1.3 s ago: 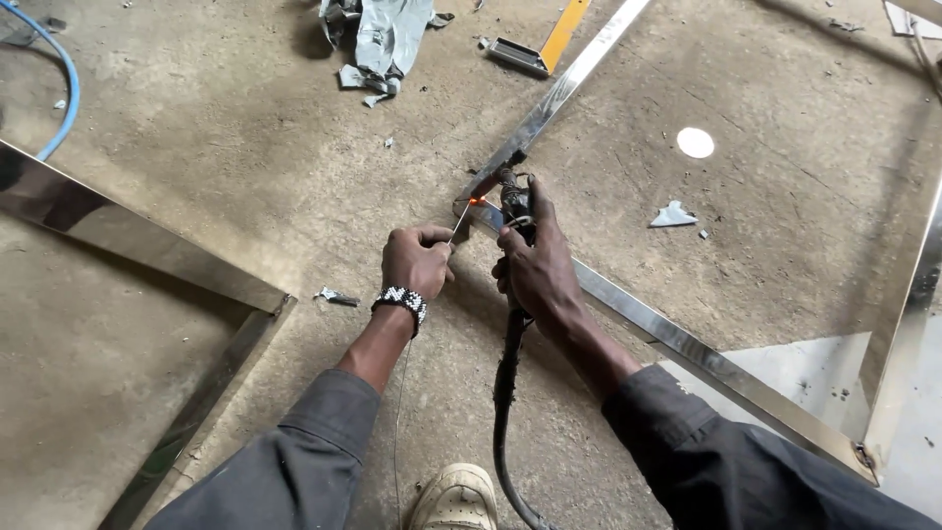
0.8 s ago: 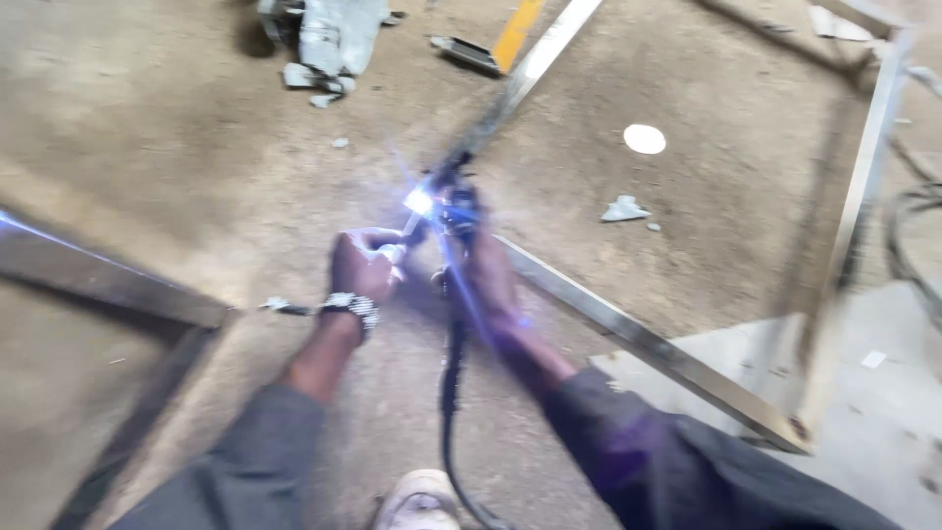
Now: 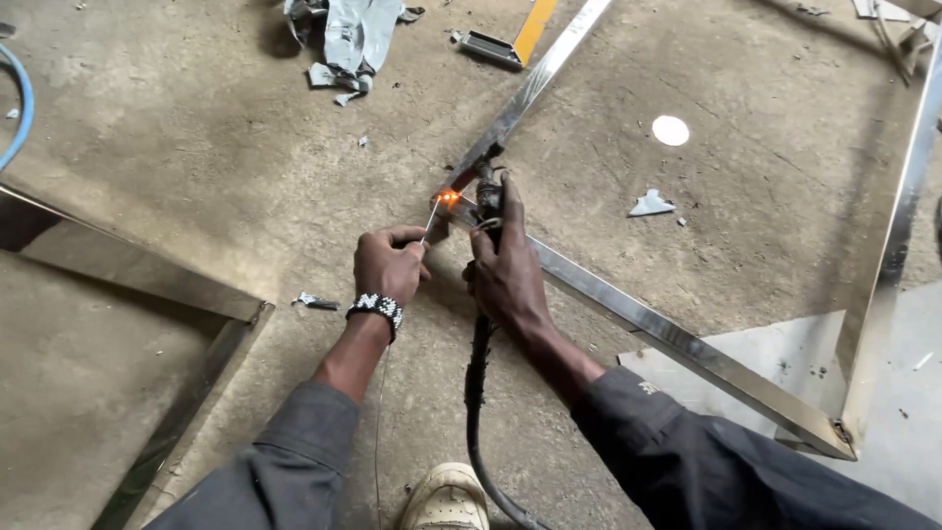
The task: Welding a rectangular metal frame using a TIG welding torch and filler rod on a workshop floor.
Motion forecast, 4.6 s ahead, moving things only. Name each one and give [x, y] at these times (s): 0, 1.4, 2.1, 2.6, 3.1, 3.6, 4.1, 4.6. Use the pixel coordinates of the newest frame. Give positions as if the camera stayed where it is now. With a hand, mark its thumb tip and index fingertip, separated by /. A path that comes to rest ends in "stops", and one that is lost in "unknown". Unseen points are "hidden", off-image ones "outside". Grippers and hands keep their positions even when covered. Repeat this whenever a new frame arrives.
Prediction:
right hand: [475, 234]/[503, 175] [501, 230]/[519, 187] [475, 239]/[506, 183] [473, 229]/[505, 177] [470, 236]/[501, 183] [473, 229]/[486, 191] [465, 230]/[495, 175] [456, 232]/[490, 178]

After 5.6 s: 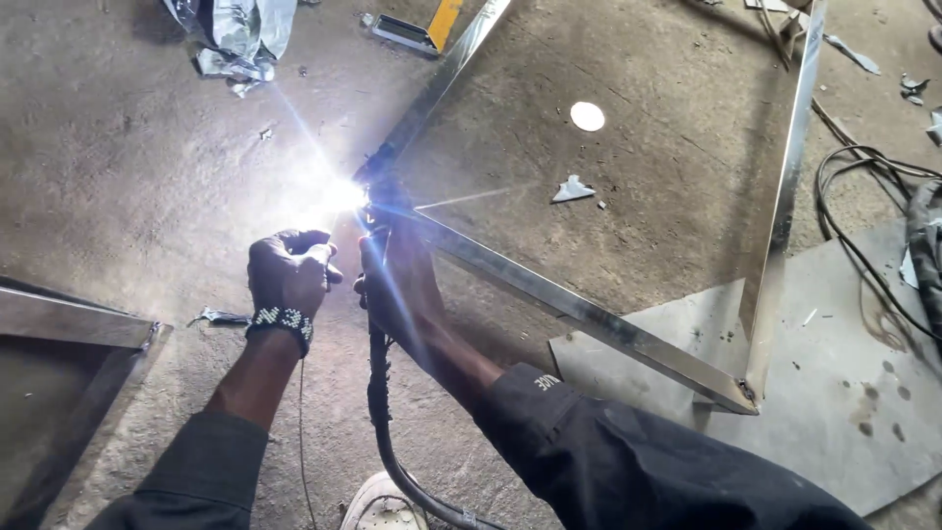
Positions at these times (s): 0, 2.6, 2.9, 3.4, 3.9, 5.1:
black TIG welding torch with hose: [378, 230] [470, 153] outside hidden hidden outside
thin metal filler rod: [324, 250] [341, 239] [468, 135] hidden outside outside
left hand: [326, 248]/[331, 242] [341, 242]/[344, 240] [460, 134]/[473, 144] unknown
right hand: [363, 234]/[371, 215] [453, 178]/[468, 130] [924, 127]/[892, 149] unknown

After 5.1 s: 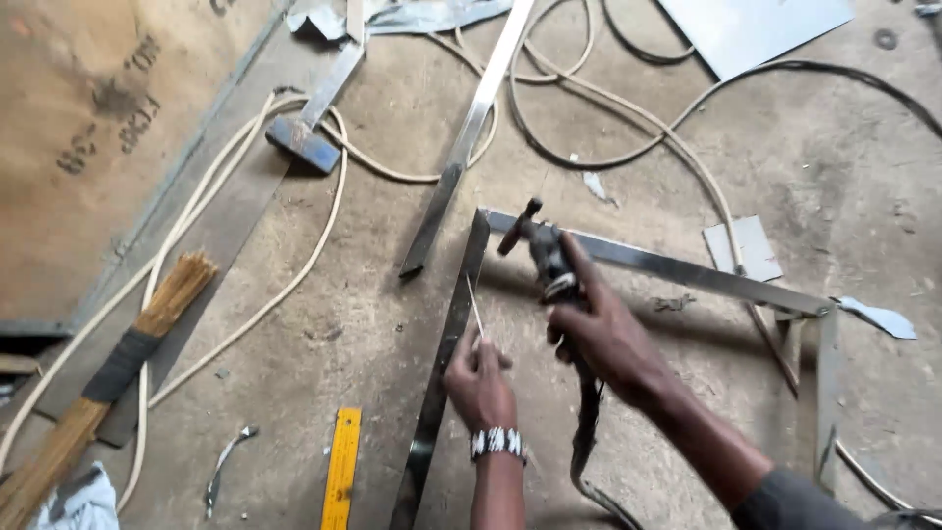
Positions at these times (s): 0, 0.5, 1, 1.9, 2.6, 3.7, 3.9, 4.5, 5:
black TIG welding torch with hose: [556, 280] [561, 238] [559, 242] [549, 245] [545, 250] [542, 252] stops
thin metal filler rod: [481, 336] [504, 285] [510, 295] [504, 295] [503, 301] [506, 305] [504, 301] [504, 294] [502, 292]
left hand: [492, 344]/[486, 326] [505, 287]/[511, 287] [513, 293]/[520, 294] [516, 293]/[521, 291] [516, 292]/[521, 291] [508, 295]/[512, 292] [509, 299]/[510, 289] [503, 292]/[502, 281] [504, 284]/[504, 274]
right hand: [554, 315]/[569, 231] [554, 250]/[550, 200] [551, 259]/[546, 208] [540, 262]/[536, 209] [540, 270]/[535, 217] [533, 271]/[526, 223] [534, 273]/[526, 226] [533, 266]/[535, 217] [532, 263]/[534, 214]

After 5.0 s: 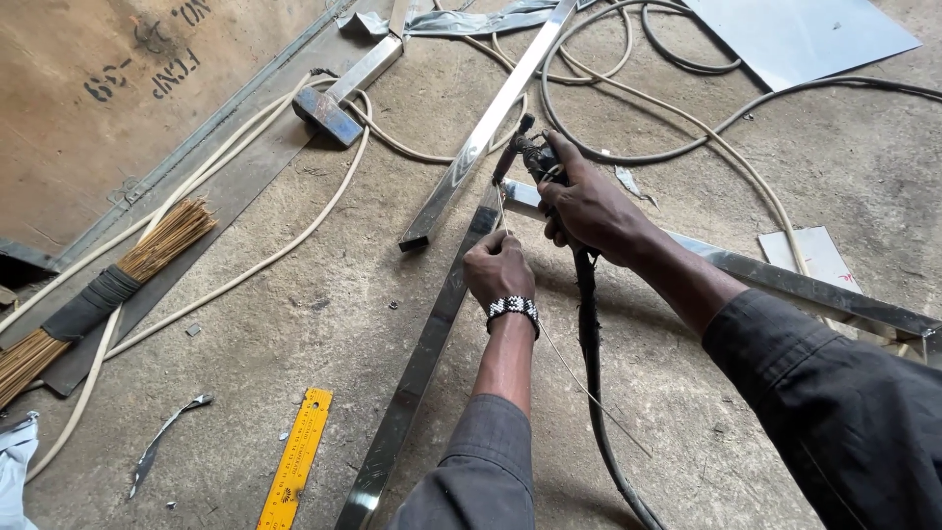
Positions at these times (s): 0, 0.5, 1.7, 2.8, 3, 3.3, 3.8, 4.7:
thin metal filler rod: [509, 258] [514, 261] [511, 262] [514, 268] [516, 268] [515, 267] [517, 265] [523, 273]

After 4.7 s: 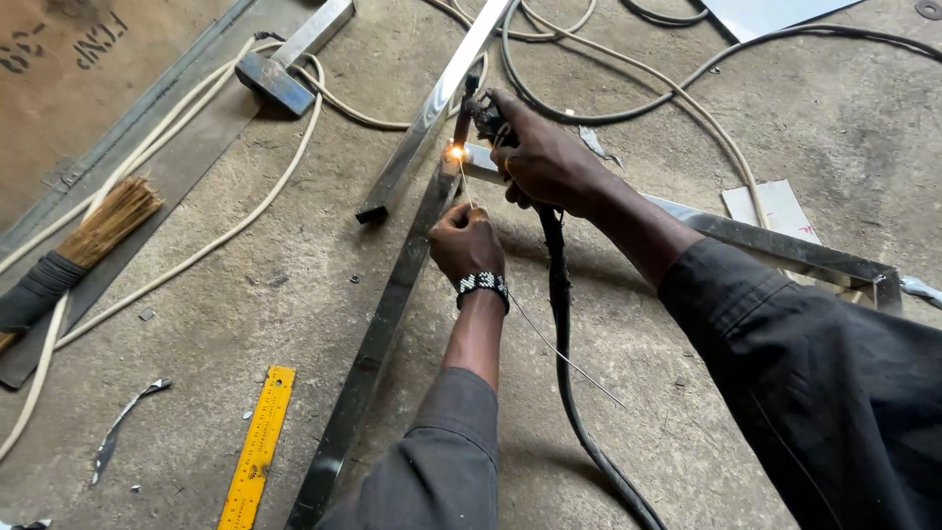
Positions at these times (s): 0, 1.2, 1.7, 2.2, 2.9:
black TIG welding torch with hose: [506, 138] [505, 135] [520, 134] outside hidden
thin metal filler rod: [480, 236] [468, 231] [481, 236] [561, 304] hidden
left hand: [476, 215]/[474, 207] [472, 223]/[474, 212] [483, 229]/[486, 219] [551, 310]/[564, 295] unknown
right hand: [497, 153]/[492, 88] [492, 156]/[496, 103] [505, 150]/[527, 103] [717, 3]/outside unknown

